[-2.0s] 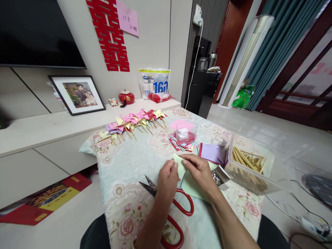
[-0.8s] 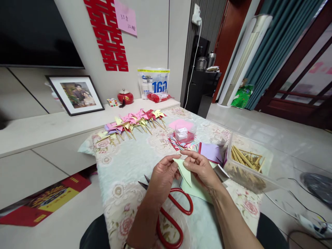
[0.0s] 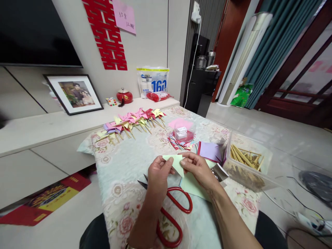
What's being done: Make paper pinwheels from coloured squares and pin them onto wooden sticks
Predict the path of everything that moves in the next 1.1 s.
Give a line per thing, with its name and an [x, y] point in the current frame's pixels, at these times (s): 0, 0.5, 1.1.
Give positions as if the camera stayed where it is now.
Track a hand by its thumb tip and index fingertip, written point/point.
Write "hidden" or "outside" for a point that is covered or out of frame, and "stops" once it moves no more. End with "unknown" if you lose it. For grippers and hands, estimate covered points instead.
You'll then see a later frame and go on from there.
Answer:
light green paper square: [176, 163] [174, 158] [169, 156]
right hand: [180, 162]/[178, 158] [176, 164]/[181, 169] [176, 164]/[179, 169]

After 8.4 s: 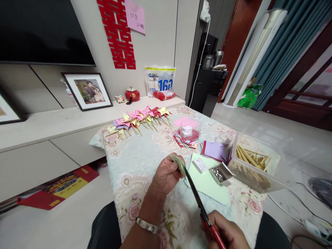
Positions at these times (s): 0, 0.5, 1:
light green paper square: [179, 164] [185, 159] [183, 157]
red-handled scissors: hidden [228, 193] [207, 150]
left hand: [178, 163]/[176, 166] [184, 157]/[182, 159] [187, 161]/[188, 159]

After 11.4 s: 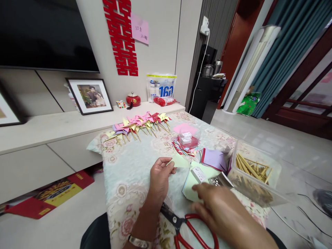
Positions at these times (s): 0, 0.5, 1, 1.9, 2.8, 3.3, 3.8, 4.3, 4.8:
light green paper square: [179, 161] [187, 164] [188, 165] [193, 170] [190, 171] [191, 168] [191, 170] stops
left hand: [176, 162]/[171, 161] [183, 165]/[179, 159] [186, 166]/[181, 161] [197, 179]/[189, 160] [187, 167]/[189, 166] [184, 165]/[180, 170] [185, 164]/[180, 168] [184, 168]/[181, 165] [182, 164]/[181, 166]
right hand: [195, 204]/[194, 201] [191, 172]/[190, 158] [194, 170]/[191, 159] [200, 170]/[197, 163] [197, 168]/[194, 165] [200, 167]/[194, 163] [201, 167]/[195, 163] [201, 168]/[195, 163] [197, 172]/[195, 161]

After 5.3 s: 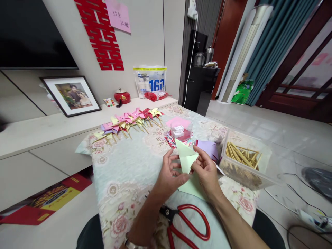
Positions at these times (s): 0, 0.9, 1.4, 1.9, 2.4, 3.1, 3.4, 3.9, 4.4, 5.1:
light green paper square: [186, 156] [180, 156] [172, 161] [179, 161] [182, 162] [178, 164] [176, 163] [173, 162] [175, 160] [176, 159]
left hand: [190, 174]/[174, 149] [181, 163]/[178, 153] [176, 161]/[175, 156] [176, 163]/[177, 156] [180, 163]/[177, 157] [178, 161]/[176, 153] [177, 160]/[174, 151] [174, 159]/[169, 151] [177, 160]/[173, 154] [178, 164]/[177, 164]
right hand: [191, 162]/[192, 147] [185, 163]/[187, 150] [185, 164]/[185, 152] [185, 163]/[187, 151] [185, 162]/[186, 154] [179, 168]/[182, 159] [180, 167]/[181, 157] [183, 169]/[179, 168] [177, 176]/[172, 176] [180, 170]/[181, 176]

